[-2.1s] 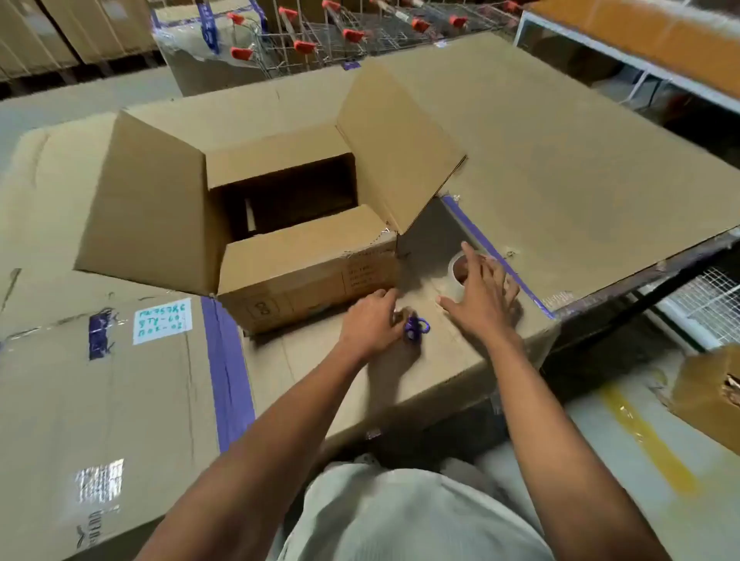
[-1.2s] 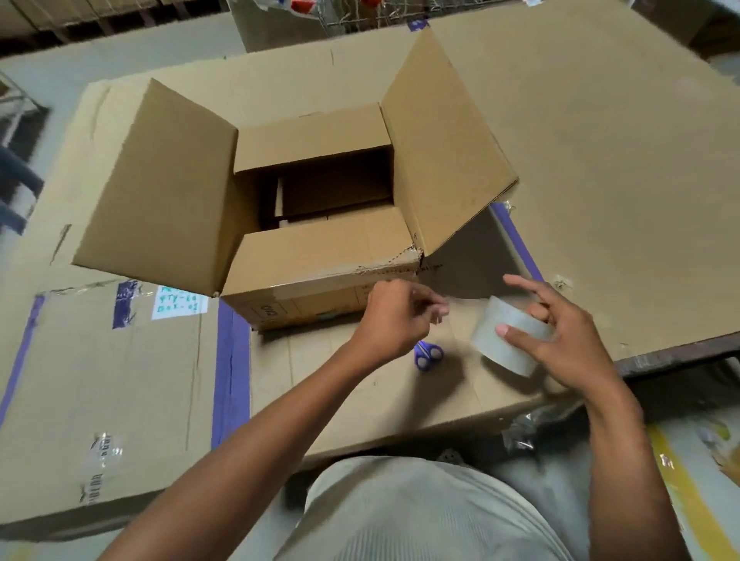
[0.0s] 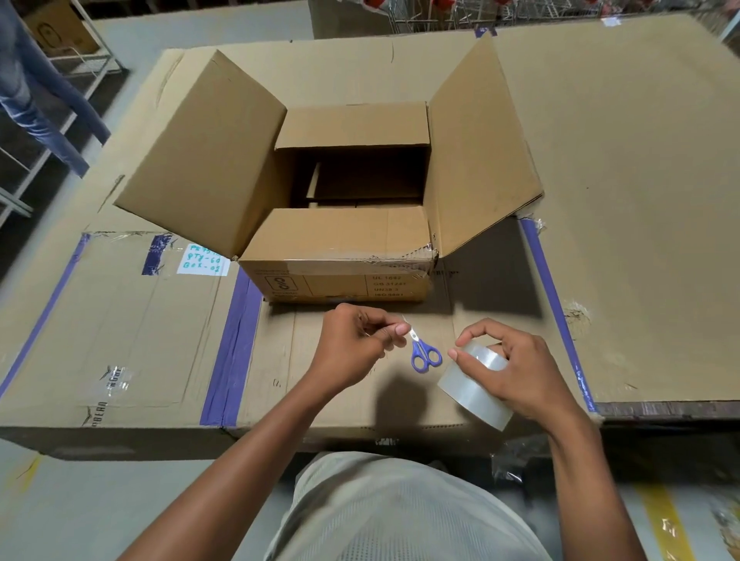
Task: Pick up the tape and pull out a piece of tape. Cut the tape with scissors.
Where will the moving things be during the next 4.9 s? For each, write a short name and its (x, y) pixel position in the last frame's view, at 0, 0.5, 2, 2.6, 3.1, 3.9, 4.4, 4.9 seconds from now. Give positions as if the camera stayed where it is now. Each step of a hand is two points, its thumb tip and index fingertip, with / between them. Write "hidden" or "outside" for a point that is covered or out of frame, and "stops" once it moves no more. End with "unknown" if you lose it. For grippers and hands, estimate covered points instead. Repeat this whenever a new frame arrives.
roll of clear tape: (478, 385) (479, 360) (465, 389) (492, 388) (494, 371) (488, 383) stops
small blue-handled scissors: (422, 350) (422, 350) (422, 350) (422, 350) (422, 350) (422, 350) (407, 350) (453, 321)
left hand: (402, 325)/(407, 329) (403, 311)/(404, 308) (386, 293)/(385, 288) (355, 314)/(351, 308) (334, 321)/(330, 319) (310, 400)/(309, 388) (297, 395)/(301, 385) (293, 390)/(298, 379)
right hand: (451, 355)/(463, 342) (452, 328)/(464, 318) (430, 365)/(450, 355) (460, 370)/(490, 346) (474, 410)/(481, 347) (440, 338)/(452, 340) (411, 371)/(426, 353) (455, 350)/(483, 331)

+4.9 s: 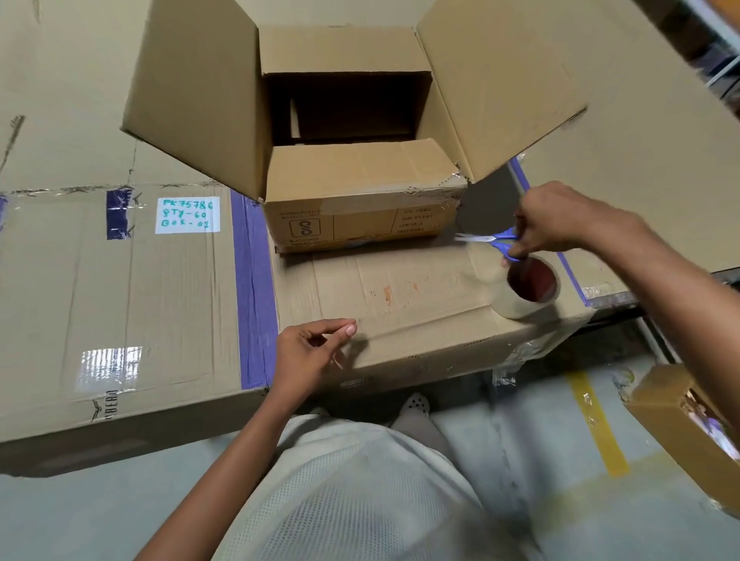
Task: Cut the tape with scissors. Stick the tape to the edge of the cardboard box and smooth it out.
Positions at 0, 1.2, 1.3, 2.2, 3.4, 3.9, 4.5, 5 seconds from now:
small blue-handled scissors: (497, 241) (493, 295) (490, 298) (463, 258) stops
strip of clear tape: hidden hidden hidden (366, 313) (389, 225) (404, 189) (398, 188) (405, 179)
left hand: (351, 332)/(350, 321) (347, 334)/(346, 324) (347, 335)/(345, 325) (314, 296)/(312, 289) (314, 215)/(316, 213) (340, 190)/(332, 190) (340, 182)/(299, 163) (350, 181)/(344, 160)
right hand: (505, 265)/(528, 245) (513, 299)/(490, 270) (506, 305)/(498, 281) (487, 250)/(485, 248) (459, 239)/(464, 228) (465, 178)/(474, 174) (459, 179)/(469, 169) (463, 172)/(461, 166)

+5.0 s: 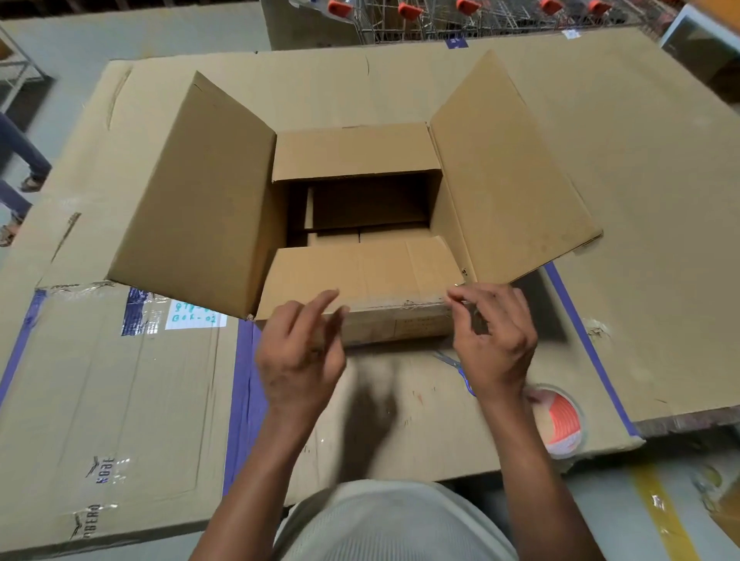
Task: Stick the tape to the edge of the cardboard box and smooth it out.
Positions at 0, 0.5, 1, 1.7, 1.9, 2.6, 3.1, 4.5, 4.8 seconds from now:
strip of clear tape: (393, 305) (393, 303) (368, 302) (377, 304) (383, 305) (395, 304) (403, 303) (358, 301) (348, 307)
left hand: (332, 311)/(326, 291) (342, 315)/(354, 295) (351, 312)/(361, 299) (343, 314)/(352, 306) (316, 312)/(315, 304) (374, 312)/(371, 302) (366, 304)/(376, 305) (326, 296)/(324, 297) (314, 321)/(336, 299)
right hand: (461, 294)/(458, 289) (442, 305)/(437, 292) (376, 301)/(376, 301) (411, 304)/(404, 293) (480, 301)/(462, 287) (390, 304)/(381, 296) (468, 303)/(443, 286) (375, 314)/(381, 296) (361, 306)/(355, 297)

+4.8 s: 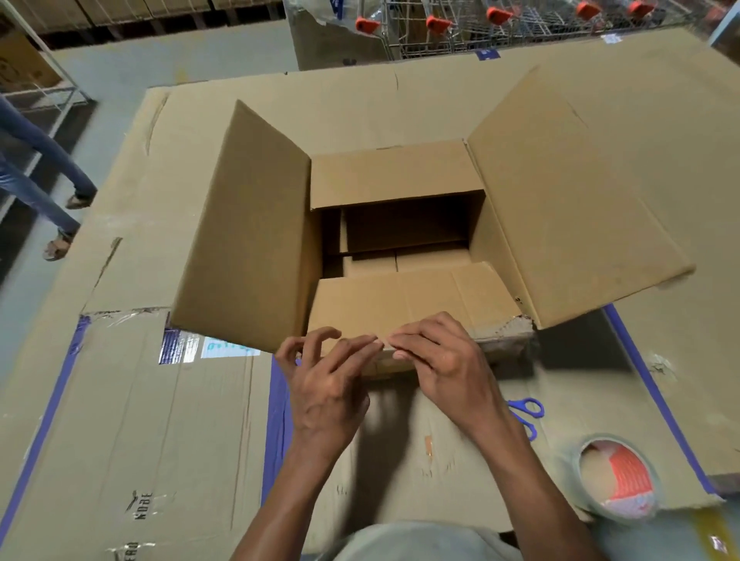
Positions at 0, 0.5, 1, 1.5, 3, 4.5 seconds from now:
strip of clear tape: (388, 347) (419, 345) stops
left hand: (353, 362)/(376, 339) (355, 362)/(370, 338) (361, 367)/(369, 340) (346, 353)/(350, 343) (386, 150)/(389, 128) (397, 360)/(401, 339)
right hand: (402, 346)/(395, 336) (485, 354)/(473, 334) (474, 356)/(481, 334) (513, 358)/(500, 336) (460, 335)/(453, 324) (436, 343)/(437, 337)

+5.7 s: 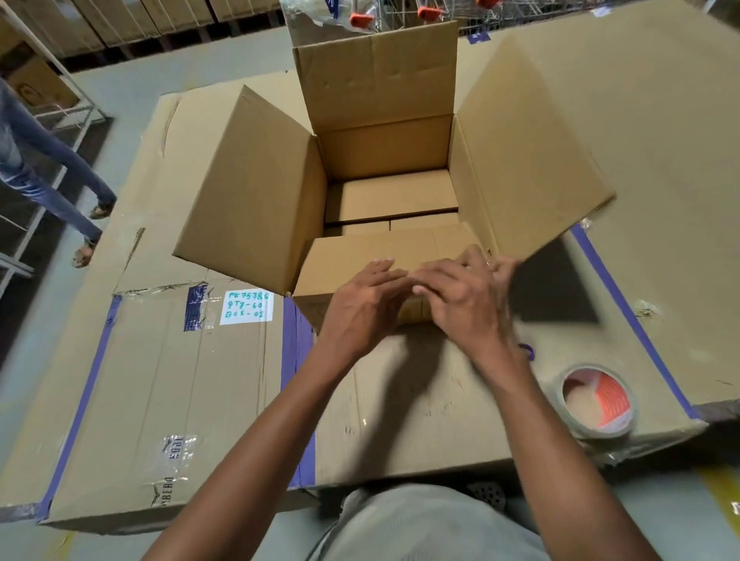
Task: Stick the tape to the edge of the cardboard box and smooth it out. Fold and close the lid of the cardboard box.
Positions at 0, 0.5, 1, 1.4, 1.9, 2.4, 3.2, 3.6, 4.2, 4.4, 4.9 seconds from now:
left hand: (400, 294)/(406, 280) (393, 293)/(397, 283) (348, 297)/(353, 285) (312, 328)/(322, 291) (303, 346)/(325, 296) (300, 343)/(323, 296) (328, 264)/(335, 247) (353, 238)/(345, 237) (339, 169)/(331, 184) (332, 199)/(320, 208) (426, 207)/(401, 195)
right hand: (419, 282)/(418, 271) (407, 287)/(408, 278) (493, 285)/(467, 274) (344, 298)/(347, 285) (339, 300)/(348, 291) (511, 304)/(479, 274) (527, 296)/(499, 278) (488, 291)/(479, 262) (543, 286)/(529, 267) (520, 294)/(516, 280) (492, 300)/(495, 301)

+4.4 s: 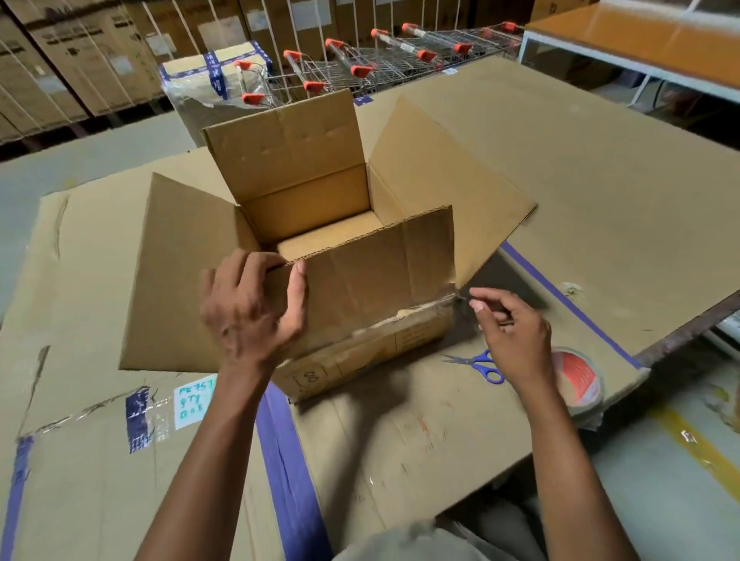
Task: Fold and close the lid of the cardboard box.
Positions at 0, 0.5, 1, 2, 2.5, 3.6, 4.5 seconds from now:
open brown cardboard box: (341, 272) (337, 271) (326, 260) (332, 269) stops
left hand: (292, 258)/(279, 271) (378, 247)/(351, 241) (367, 207)/(342, 186) (375, 226)/(357, 226) (387, 222)/(364, 214) (389, 230)/(365, 222) (375, 229)/(359, 232)
right hand: (480, 303)/(473, 291) (458, 315)/(462, 315) (467, 326)/(480, 331) (460, 302)/(496, 257) (445, 329)/(478, 269) (452, 273)/(458, 302) (504, 260)/(475, 264)

